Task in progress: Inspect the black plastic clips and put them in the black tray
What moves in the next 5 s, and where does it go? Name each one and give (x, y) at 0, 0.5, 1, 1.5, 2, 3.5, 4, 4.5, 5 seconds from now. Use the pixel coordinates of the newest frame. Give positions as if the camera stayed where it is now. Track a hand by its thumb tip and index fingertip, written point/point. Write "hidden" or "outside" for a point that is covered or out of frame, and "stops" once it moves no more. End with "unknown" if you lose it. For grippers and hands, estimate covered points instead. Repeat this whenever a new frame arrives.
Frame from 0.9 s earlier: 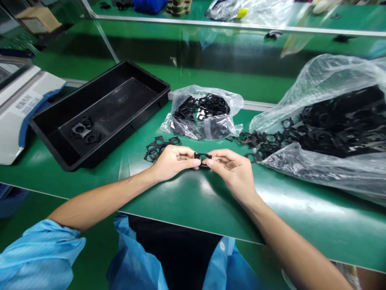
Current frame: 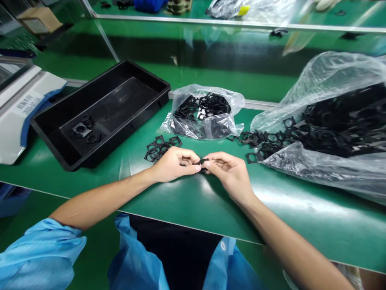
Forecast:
black plastic clip: (203, 165) (203, 163) (204, 158) (203, 156) (202, 159) (203, 161) (203, 158) stops
left hand: (204, 169)/(199, 167) (205, 165)/(197, 162) (204, 160)/(201, 156) (202, 153)/(196, 151) (199, 158)/(200, 154) (201, 160)/(200, 157) (205, 171)/(204, 155) (199, 159)/(204, 156) (201, 154)/(203, 151)
right hand: (201, 161)/(204, 161) (204, 161)/(204, 159) (206, 156)/(207, 156) (206, 158)/(208, 158) (205, 161)/(205, 155) (202, 165)/(198, 165) (208, 155)/(208, 159) (207, 160)/(205, 160) (205, 157)/(206, 153)

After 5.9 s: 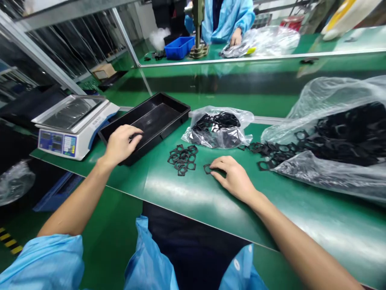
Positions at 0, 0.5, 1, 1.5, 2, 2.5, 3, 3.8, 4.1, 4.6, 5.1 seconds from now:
black plastic clip: hidden (255, 151) (223, 169) (222, 161) (215, 163) (215, 165) (217, 164) (217, 167) (217, 167) (215, 161) (215, 162)
left hand: (140, 135)/(142, 134) (209, 175)/(208, 172) (207, 171)/(207, 170) (210, 152)/(207, 151) (212, 161)/(205, 161) (214, 168)/(213, 165) (215, 168)/(214, 164) (216, 170)/(216, 166) (217, 172)/(216, 167) (212, 160)/(210, 159) (212, 161)/(210, 161)
right hand: (212, 171)/(208, 169) (257, 153)/(252, 146) (226, 168)/(223, 169) (228, 157)/(221, 158) (214, 161)/(222, 164) (215, 163)/(218, 166) (216, 164)/(219, 166) (217, 162)/(217, 168) (215, 166)/(218, 170) (217, 162)/(220, 165) (219, 164)/(220, 164)

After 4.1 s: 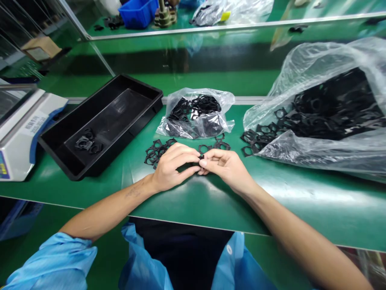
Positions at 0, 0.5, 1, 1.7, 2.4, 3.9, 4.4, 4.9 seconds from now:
left hand: (201, 167)/(200, 162) (194, 154)/(192, 153) (194, 156)/(192, 155) (195, 158)/(191, 158) (194, 160)/(193, 161) (196, 162)/(198, 159) (196, 162)/(199, 161) (195, 159)/(198, 157)
right hand: (198, 163)/(202, 164) (201, 157)/(205, 159) (203, 158)/(204, 157) (204, 157)/(209, 159) (202, 158)/(211, 161) (208, 156)/(204, 158) (208, 156)/(203, 159) (204, 157)/(204, 155)

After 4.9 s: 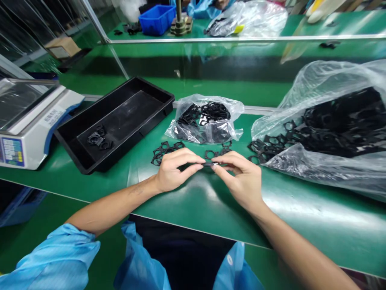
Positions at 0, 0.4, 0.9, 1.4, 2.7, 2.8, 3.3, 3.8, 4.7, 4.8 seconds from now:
left hand: (203, 164)/(205, 162) (202, 162)/(203, 161) (202, 160)/(199, 159) (205, 162)/(200, 159) (202, 164)/(200, 166) (203, 163)/(202, 165) (205, 163)/(202, 164) (205, 171)/(202, 170) (205, 167)/(199, 166) (205, 165)/(202, 162)
right hand: (211, 163)/(211, 161) (208, 165)/(215, 166) (206, 164)/(210, 165) (207, 165)/(207, 163) (206, 164)/(210, 174) (206, 163)/(210, 173) (206, 163)/(212, 175) (205, 167)/(207, 169) (207, 165)/(207, 162) (207, 164)/(207, 160)

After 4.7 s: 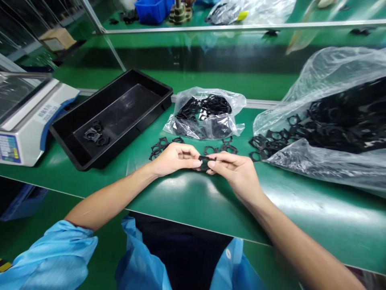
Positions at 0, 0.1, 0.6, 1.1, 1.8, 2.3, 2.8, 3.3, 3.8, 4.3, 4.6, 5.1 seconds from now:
left hand: (204, 164)/(199, 162) (204, 162)/(201, 159) (205, 155)/(203, 155) (206, 161)/(201, 158) (204, 160)/(198, 154) (203, 162)/(200, 155) (205, 160)/(199, 161) (204, 165)/(201, 164) (201, 166)/(199, 165) (206, 172)/(198, 169) (207, 163)/(199, 161) (208, 163)/(200, 160)
right hand: (206, 162)/(206, 158) (206, 160)/(207, 156) (208, 156)/(212, 153) (202, 165)/(207, 152) (204, 160)/(207, 161) (205, 163)/(210, 161) (205, 158)/(210, 168) (205, 163)/(209, 173) (203, 167)/(206, 174) (201, 162)/(204, 174) (204, 160)/(205, 170) (204, 159)/(206, 169)

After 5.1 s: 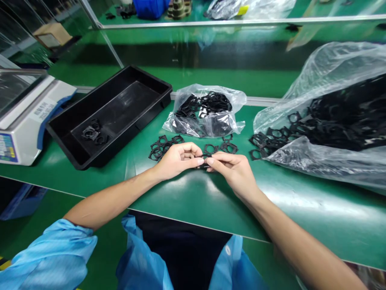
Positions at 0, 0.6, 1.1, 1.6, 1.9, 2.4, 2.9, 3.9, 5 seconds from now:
left hand: (208, 161)/(200, 158) (202, 166)/(204, 162) (202, 171)/(200, 167) (204, 155)/(203, 154) (206, 159)/(203, 155) (204, 162)/(204, 158) (203, 162)/(204, 161) (209, 163)/(208, 162) (202, 153)/(204, 152)
right hand: (204, 157)/(206, 168) (205, 160)/(205, 164) (203, 163)/(204, 169) (207, 156)/(211, 168) (208, 157)/(210, 155) (209, 163)/(211, 162) (208, 167)/(209, 162) (211, 167)/(202, 165) (209, 157)/(209, 154)

